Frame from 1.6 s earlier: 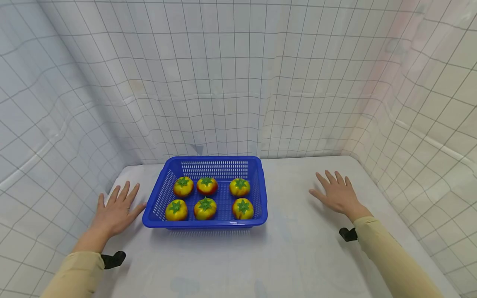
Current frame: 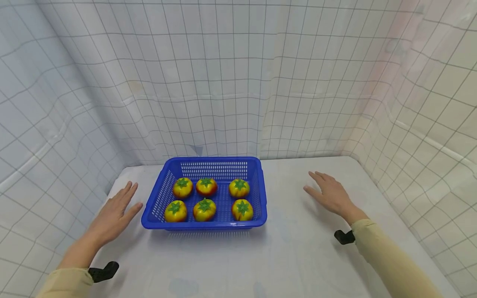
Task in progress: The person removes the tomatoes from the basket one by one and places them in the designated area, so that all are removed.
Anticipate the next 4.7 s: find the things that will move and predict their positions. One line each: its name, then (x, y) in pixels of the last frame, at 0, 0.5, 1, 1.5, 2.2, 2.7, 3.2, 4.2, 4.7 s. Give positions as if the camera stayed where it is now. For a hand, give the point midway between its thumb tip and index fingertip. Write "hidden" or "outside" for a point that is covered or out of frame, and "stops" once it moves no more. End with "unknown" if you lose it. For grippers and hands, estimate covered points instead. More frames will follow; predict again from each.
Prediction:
left hand: (132, 193) (139, 198) (143, 203) (142, 214) (146, 219) stops

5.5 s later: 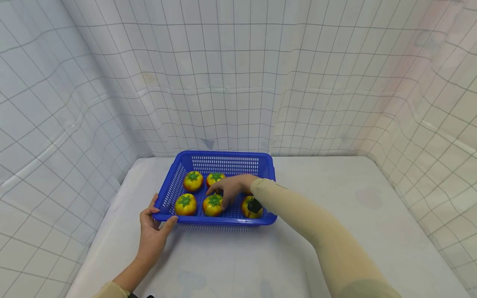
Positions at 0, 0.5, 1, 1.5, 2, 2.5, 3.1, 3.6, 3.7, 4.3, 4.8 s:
yellow-red tomato with green top: (213, 205) (213, 205) (213, 205) (217, 196) (235, 181) (262, 164) (292, 163) (301, 170) (302, 172) (305, 180) (307, 186)
right hand: (207, 202) (207, 203) (207, 202) (212, 193) (229, 179) (256, 162) (286, 162) (295, 169) (296, 171) (299, 179) (301, 185)

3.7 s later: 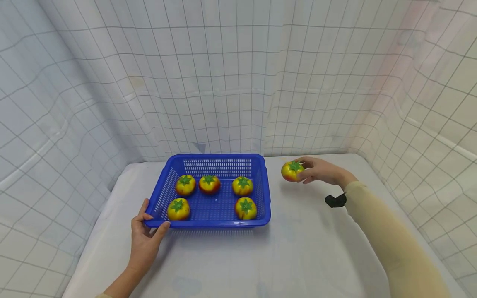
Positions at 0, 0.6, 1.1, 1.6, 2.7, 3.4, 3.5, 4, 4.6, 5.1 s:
yellow-red tomato with green top: (293, 171) (296, 180) (298, 186) stops
right hand: (287, 170) (290, 179) (293, 184) (293, 185) (293, 186) (299, 186) (301, 185) (308, 179) (300, 173) (288, 172)

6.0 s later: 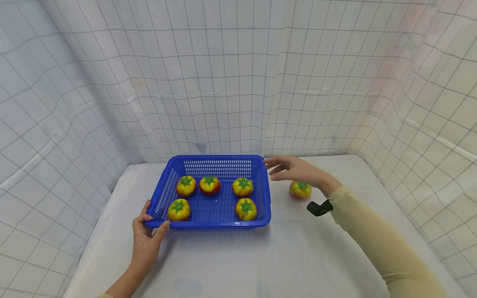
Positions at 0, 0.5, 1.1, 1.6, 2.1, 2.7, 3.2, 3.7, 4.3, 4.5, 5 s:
yellow-red tomato with green top: (209, 185) (209, 185) (209, 185) (209, 185) (209, 185) (209, 185) (209, 185) (210, 185) (209, 184) (209, 180) (218, 173)
right hand: (260, 170) (230, 171) (211, 174) (205, 173) (201, 177) (201, 180) (202, 182) (203, 183) (202, 183) (203, 180) (210, 173)

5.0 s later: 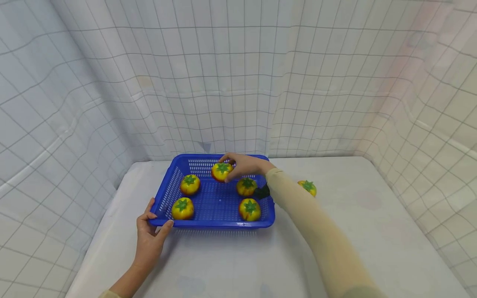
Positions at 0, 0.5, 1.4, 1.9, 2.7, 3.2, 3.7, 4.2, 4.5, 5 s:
yellow-red tomato with green top: (222, 172) (235, 167) (266, 160) (280, 162) (304, 165) (319, 169) (327, 175) (331, 183) (333, 187) (336, 191)
right hand: (214, 172) (227, 167) (257, 160) (271, 162) (297, 165) (311, 169) (318, 175) (323, 183) (324, 188) (327, 190)

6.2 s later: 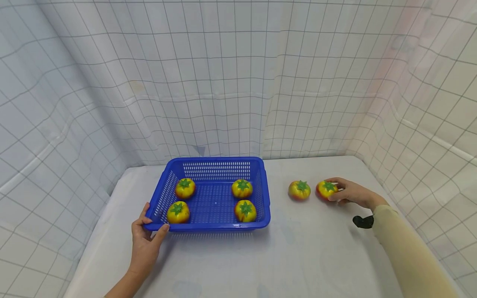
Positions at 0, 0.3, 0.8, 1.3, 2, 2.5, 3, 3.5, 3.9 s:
right hand: (319, 190) (320, 190) (325, 188) (331, 178) (318, 169) (300, 165) (275, 166) (252, 167) (232, 169)

